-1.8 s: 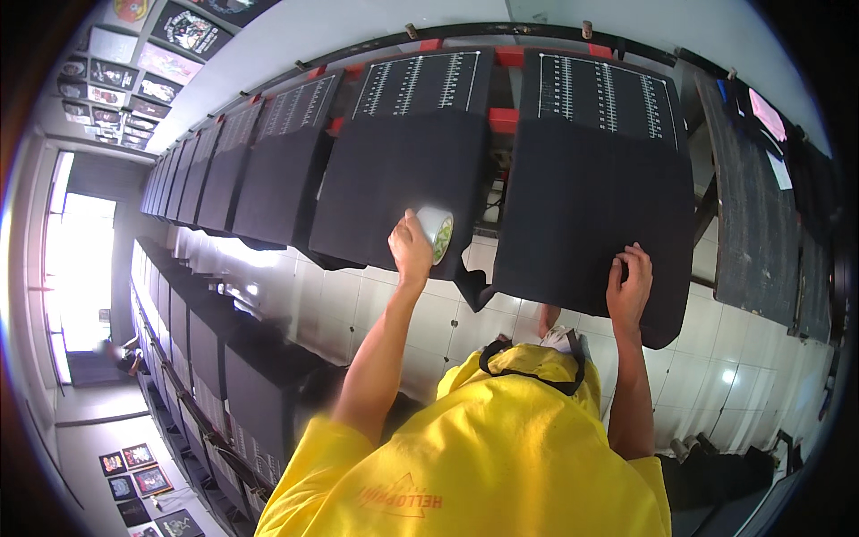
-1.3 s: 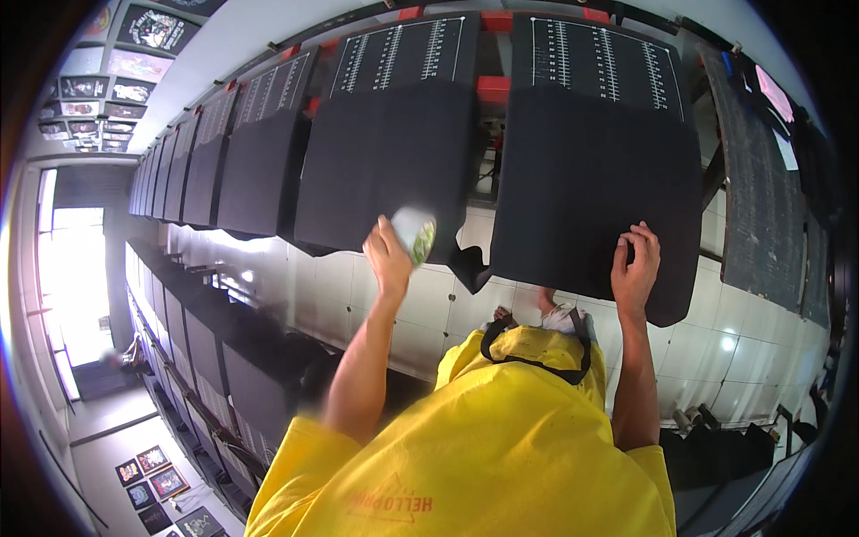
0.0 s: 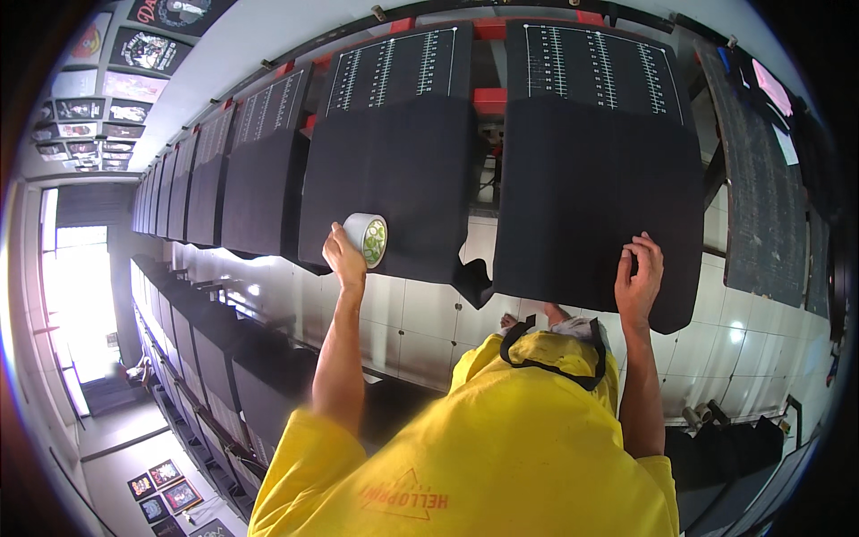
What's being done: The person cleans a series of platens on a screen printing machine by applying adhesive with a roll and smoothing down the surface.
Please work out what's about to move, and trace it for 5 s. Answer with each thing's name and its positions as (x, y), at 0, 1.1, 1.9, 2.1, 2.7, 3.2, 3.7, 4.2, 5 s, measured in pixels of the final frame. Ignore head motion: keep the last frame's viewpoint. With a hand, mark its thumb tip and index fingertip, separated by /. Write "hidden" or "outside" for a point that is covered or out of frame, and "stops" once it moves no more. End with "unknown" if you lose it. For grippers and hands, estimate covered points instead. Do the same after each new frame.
tape roll with green printed core: (366, 239) (386, 260) (636, 296) (642, 296) (689, 308) (695, 275) (701, 141) (700, 179) (689, 240)
left hand: (340, 233)/(340, 233) (342, 243)/(359, 246) (378, 257)/(358, 244) (386, 261)/(363, 247) (399, 211)/(381, 194) (398, 192)/(378, 174) (393, 200)/(377, 180) (391, 192)/(377, 175) unknown
right hand: (628, 254)/(630, 248) (602, 265)/(605, 255) (662, 289)/(644, 287) (670, 291)/(651, 284) (715, 297)/(699, 296) (711, 264)/(699, 267) (714, 125)/(705, 136) (712, 163)/(701, 172) (707, 232)/(692, 241)

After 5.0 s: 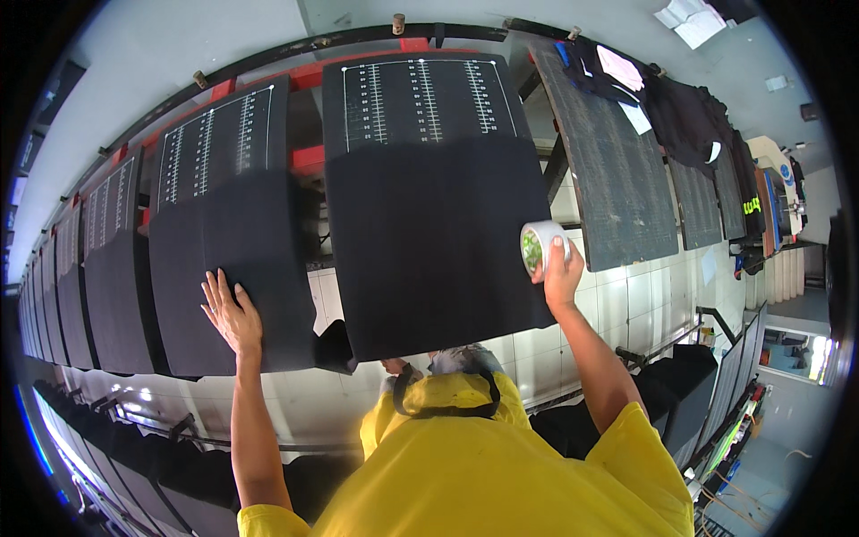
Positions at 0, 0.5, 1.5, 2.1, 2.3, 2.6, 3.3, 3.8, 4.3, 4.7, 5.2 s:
tape roll with green printed core: (541, 247) (520, 124) (539, 315) (514, 170) (507, 133) (506, 122) (530, 322) (506, 207) (491, 126) (507, 256) (499, 275)
right hand: (558, 235)/(544, 245) (534, 105)/(523, 117) (558, 307)/(543, 309) (531, 153)/(519, 163) (521, 113)/(510, 124) (516, 103)/(507, 114) (546, 315)/(534, 316) (521, 192)/(512, 203) (500, 105)/(492, 118) (523, 243)/(513, 252) (514, 269)/(504, 277)

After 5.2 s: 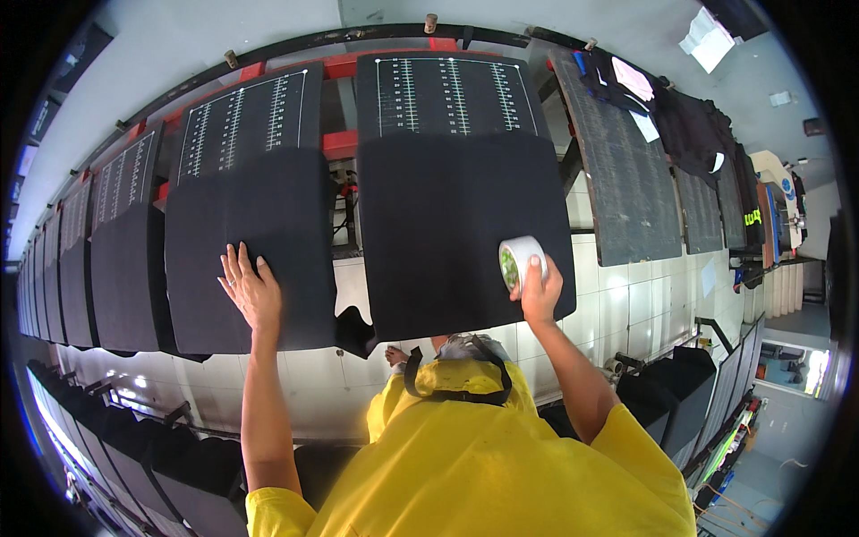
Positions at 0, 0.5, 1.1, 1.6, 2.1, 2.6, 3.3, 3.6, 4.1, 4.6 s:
tape roll with green printed core: (519, 263) (500, 140) (509, 215) (515, 286) (498, 156) (495, 153) (511, 296) (511, 308) (505, 260) (504, 248)
right hand: (534, 257)/(523, 266) (514, 121)/(503, 135) (526, 196)/(513, 210) (534, 276)/(521, 287) (514, 135)/(502, 150) (513, 133)/(500, 149) (530, 282)/(518, 292) (532, 296)/(520, 303) (523, 242)/(515, 258) (520, 227)/(510, 239)

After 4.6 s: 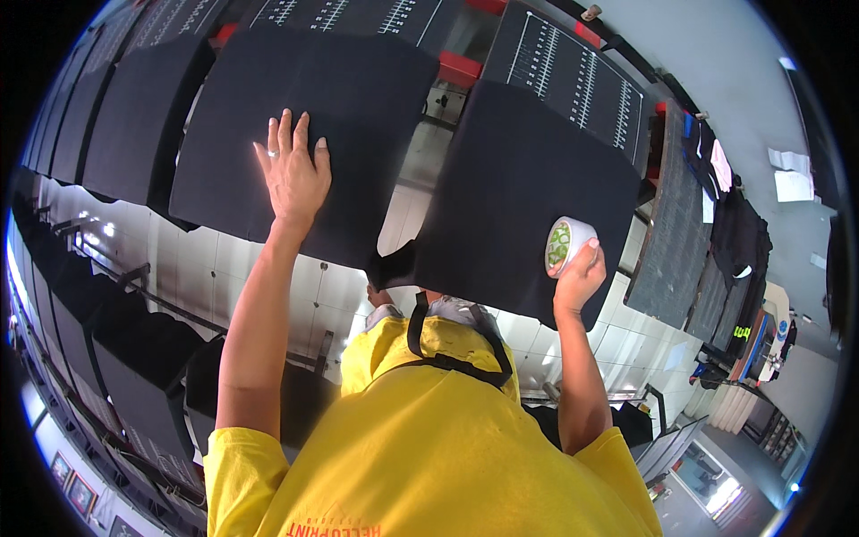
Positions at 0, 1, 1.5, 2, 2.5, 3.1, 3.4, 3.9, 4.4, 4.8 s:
tape roll with green printed core: (568, 247) (593, 148) (594, 131) (569, 229) (537, 288) (568, 117) (569, 106) (508, 285) (537, 158) (547, 81)
right hand: (595, 238)/(575, 242) (620, 137)/(599, 146) (620, 120)/(600, 127) (597, 218)/(574, 223) (565, 285)/(544, 291) (597, 104)/(574, 114) (597, 95)/(572, 106) (534, 280)/(516, 282) (565, 148)/(544, 161) (574, 66)/(551, 77)

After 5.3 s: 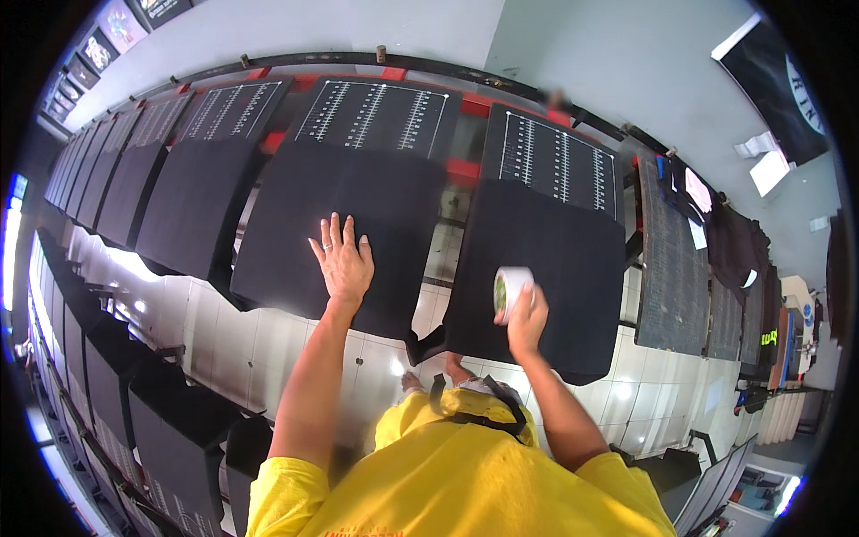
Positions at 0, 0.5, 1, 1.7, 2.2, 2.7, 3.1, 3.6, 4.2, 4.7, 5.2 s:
tape roll with green printed core: (511, 291) (505, 280) (514, 171) (490, 313) (490, 261) (496, 168) (490, 224) (469, 335) (485, 197) (484, 192) (448, 352)
right hand: (529, 283)/(513, 293) (520, 273)/(508, 287) (529, 155)/(516, 165) (505, 307)/(492, 317) (507, 254)/(493, 270) (513, 154)/(498, 167) (508, 213)/(492, 226) (485, 330)/(478, 340) (502, 179)/(488, 194) (501, 176)/(485, 190) (464, 351)/(457, 362)

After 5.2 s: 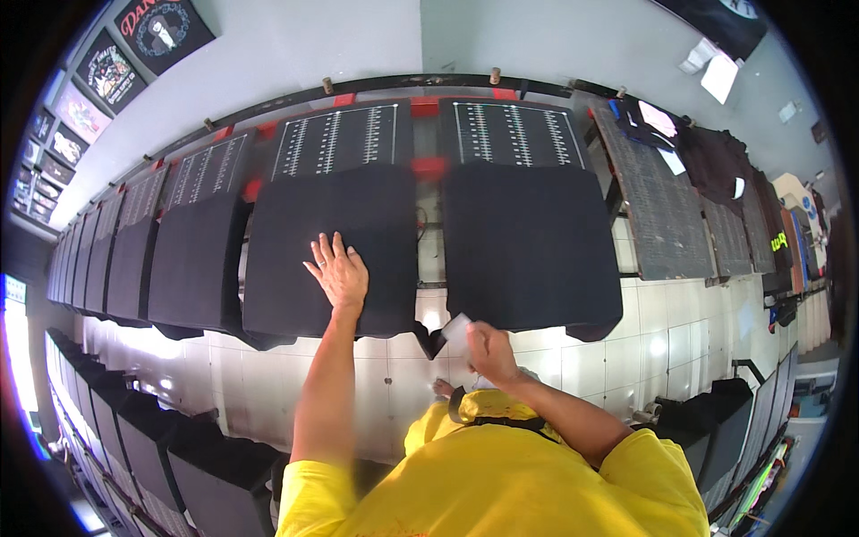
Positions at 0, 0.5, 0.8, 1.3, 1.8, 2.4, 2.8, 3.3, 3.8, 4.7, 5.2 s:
tape roll with green printed core: (458, 333) (594, 306) (524, 311) (485, 325) (605, 326) (603, 311) (619, 304) (591, 190) (583, 173) (518, 150) (565, 325)
right hand: (472, 327)/(470, 341) (593, 291)/(592, 304) (521, 305)/(530, 311) (481, 324)/(491, 327) (610, 322)/(613, 331) (615, 298)/(606, 309) (635, 289)/(623, 300) (604, 173)/(594, 188) (597, 160)/(584, 174) (529, 136)/(518, 154) (572, 323)/(570, 320)

